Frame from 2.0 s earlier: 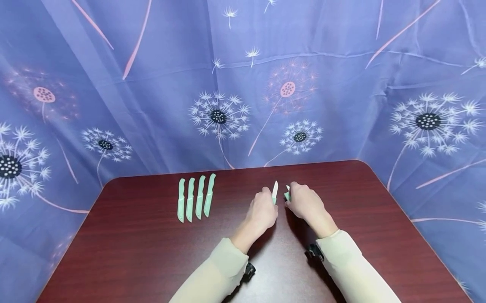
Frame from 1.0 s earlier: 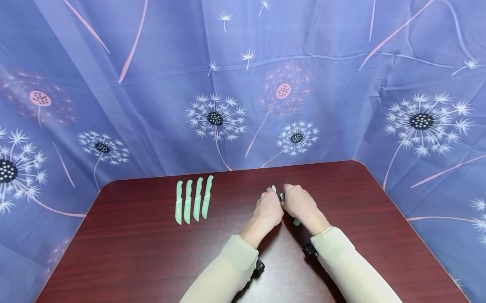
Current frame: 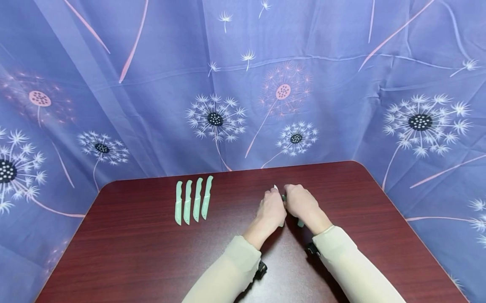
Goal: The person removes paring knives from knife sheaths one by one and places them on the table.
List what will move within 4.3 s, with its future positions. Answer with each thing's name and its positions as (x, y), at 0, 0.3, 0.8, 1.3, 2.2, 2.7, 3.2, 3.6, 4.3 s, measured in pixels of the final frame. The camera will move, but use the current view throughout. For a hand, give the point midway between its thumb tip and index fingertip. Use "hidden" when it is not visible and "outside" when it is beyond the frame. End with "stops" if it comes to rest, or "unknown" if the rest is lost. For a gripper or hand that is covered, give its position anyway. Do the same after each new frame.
paring knife with mint green handle: (276, 190) (276, 197) (268, 209) stops
paring knife with mint green handle: (209, 188) (209, 188) (209, 188) (209, 188) hidden hidden hidden (221, 200) (226, 203)
mint green knife sheath: (205, 208) (205, 208) (205, 208) (205, 208) hidden hidden (216, 212) (227, 214) (232, 210)
left hand: (281, 200) (280, 200) (269, 197) (248, 191) (216, 182) (215, 179) (218, 181) (221, 187) (221, 190)
right hand: (288, 199) (286, 200) (280, 196) (268, 197) (243, 208) (241, 210) (241, 210) (238, 215) (241, 218)

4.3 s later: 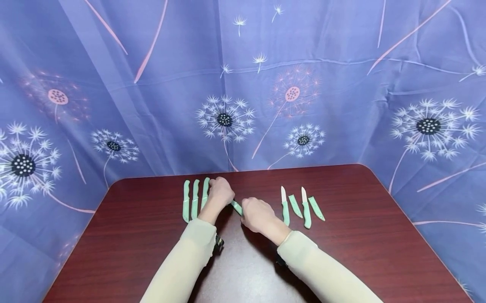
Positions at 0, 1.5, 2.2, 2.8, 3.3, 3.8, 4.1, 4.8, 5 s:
paring knife with mint green handle: (233, 203) (237, 180) (241, 187) (242, 190) stops
mint green knife sheath: (239, 210) (253, 185) (254, 187) stops
left hand: (228, 189) (238, 177) (240, 184) (241, 188) stops
right hand: (248, 217) (261, 187) (262, 186) (261, 188) stops

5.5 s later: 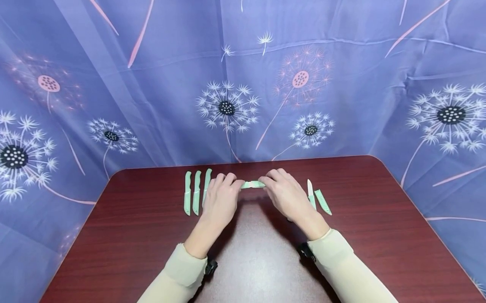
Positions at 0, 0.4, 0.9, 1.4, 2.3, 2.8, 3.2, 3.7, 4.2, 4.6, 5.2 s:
paring knife with mint green handle: (248, 185) (247, 184) (246, 184) (246, 184) (245, 184) (243, 184) (242, 183) (241, 183) (239, 182) (238, 182) (242, 184)
mint green knife sheath: (260, 184) (260, 184) (261, 183) (261, 183) (261, 182) (262, 181) (263, 181) (264, 181) (269, 177) (270, 176) (274, 177)
left hand: (243, 185) (243, 185) (243, 185) (242, 184) (239, 183) (238, 184) (237, 184) (236, 184) (233, 183) (232, 183) (237, 187)
right hand: (265, 184) (265, 184) (265, 184) (266, 183) (267, 182) (268, 182) (269, 181) (271, 181) (276, 178) (278, 178) (280, 180)

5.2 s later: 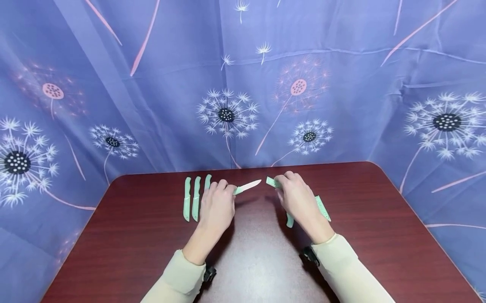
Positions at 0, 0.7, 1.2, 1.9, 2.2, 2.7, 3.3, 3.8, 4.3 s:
paring knife with mint green handle: (241, 189) (250, 206) (260, 213) (271, 211) (271, 211) (270, 213) (269, 217) (270, 222) (270, 222)
mint green knife sheath: (273, 183) (276, 189) (274, 196) (274, 197) (274, 199) hidden hidden hidden hidden
left hand: (236, 193) (249, 201) (259, 202) (266, 203) (270, 204) (271, 207) (272, 208) (263, 204) (248, 196)
right hand: (279, 185) (282, 195) (278, 200) (278, 202) (279, 202) (279, 201) (279, 202) (275, 201) (269, 200)

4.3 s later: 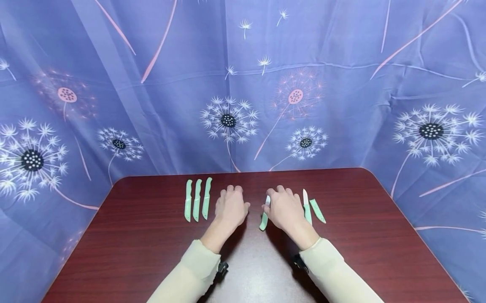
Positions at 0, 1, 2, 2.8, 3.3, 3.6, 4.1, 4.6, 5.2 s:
paring knife with mint green handle: (208, 189) hidden hidden (220, 202) (228, 206) (230, 209) (234, 211) (236, 211) (238, 204)
mint green knife sheath: (206, 208) hidden (208, 214) (224, 214) (232, 216) (234, 216) (237, 216) (239, 216) (245, 209)
left hand: (247, 198) (218, 185) (215, 182) (220, 183) (227, 190) (229, 192) (232, 194) (232, 195) (235, 189)
right hand: (268, 201) (253, 211) (246, 214) (240, 214) (239, 218) (239, 220) (242, 223) (245, 223) (251, 215)

